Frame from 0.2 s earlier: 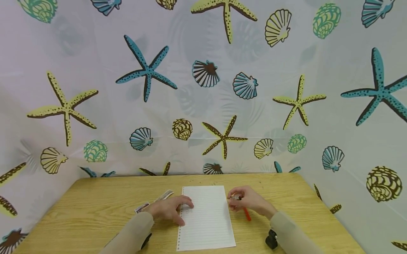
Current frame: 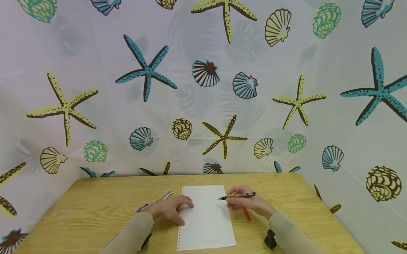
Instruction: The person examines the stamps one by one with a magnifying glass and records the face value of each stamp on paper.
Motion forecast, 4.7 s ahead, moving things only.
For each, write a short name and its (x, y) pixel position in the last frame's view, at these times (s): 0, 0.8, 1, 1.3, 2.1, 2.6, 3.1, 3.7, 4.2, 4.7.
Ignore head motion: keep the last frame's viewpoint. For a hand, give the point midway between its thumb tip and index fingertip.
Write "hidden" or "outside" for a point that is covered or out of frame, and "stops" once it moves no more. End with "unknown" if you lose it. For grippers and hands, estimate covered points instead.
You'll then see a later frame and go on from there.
black pen: (237, 196) (228, 197) (224, 198) (220, 199) (219, 195) (214, 196) stops
right hand: (214, 192) (206, 189) (202, 190) (197, 193) (194, 194) (190, 197) stops

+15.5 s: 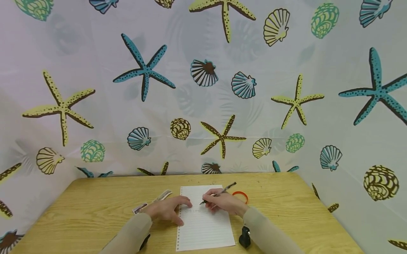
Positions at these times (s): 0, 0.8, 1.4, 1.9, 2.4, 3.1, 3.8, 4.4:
black pen: (218, 193) (218, 202) (223, 203) (233, 205) (245, 202) (257, 206) (260, 207) (259, 208)
left hand: (180, 206) (180, 202) (173, 191) (163, 187) (157, 187) (153, 189) (152, 191) (151, 194)
right hand: (193, 192) (197, 190) (201, 186) (210, 184) (223, 184) (234, 188) (236, 191) (235, 193)

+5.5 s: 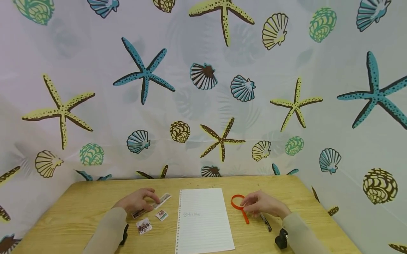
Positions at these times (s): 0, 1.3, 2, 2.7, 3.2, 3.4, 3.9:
red magnifying glass: (240, 205) (239, 203) (239, 201) (231, 197) (218, 197) (213, 197) (200, 199)
right hand: (229, 199) (225, 205) (226, 202) (219, 199) (210, 199) (206, 200) (195, 201)

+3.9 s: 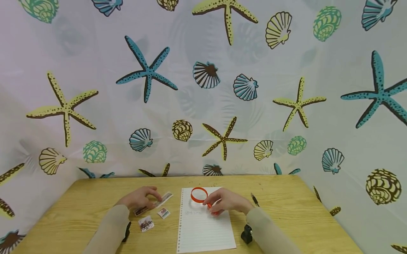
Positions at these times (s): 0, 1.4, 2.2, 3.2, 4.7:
red magnifying glass: (202, 198) (182, 200) (166, 207) (162, 209) (168, 206)
right hand: (196, 200) (182, 200) (169, 204) (166, 205) (170, 204)

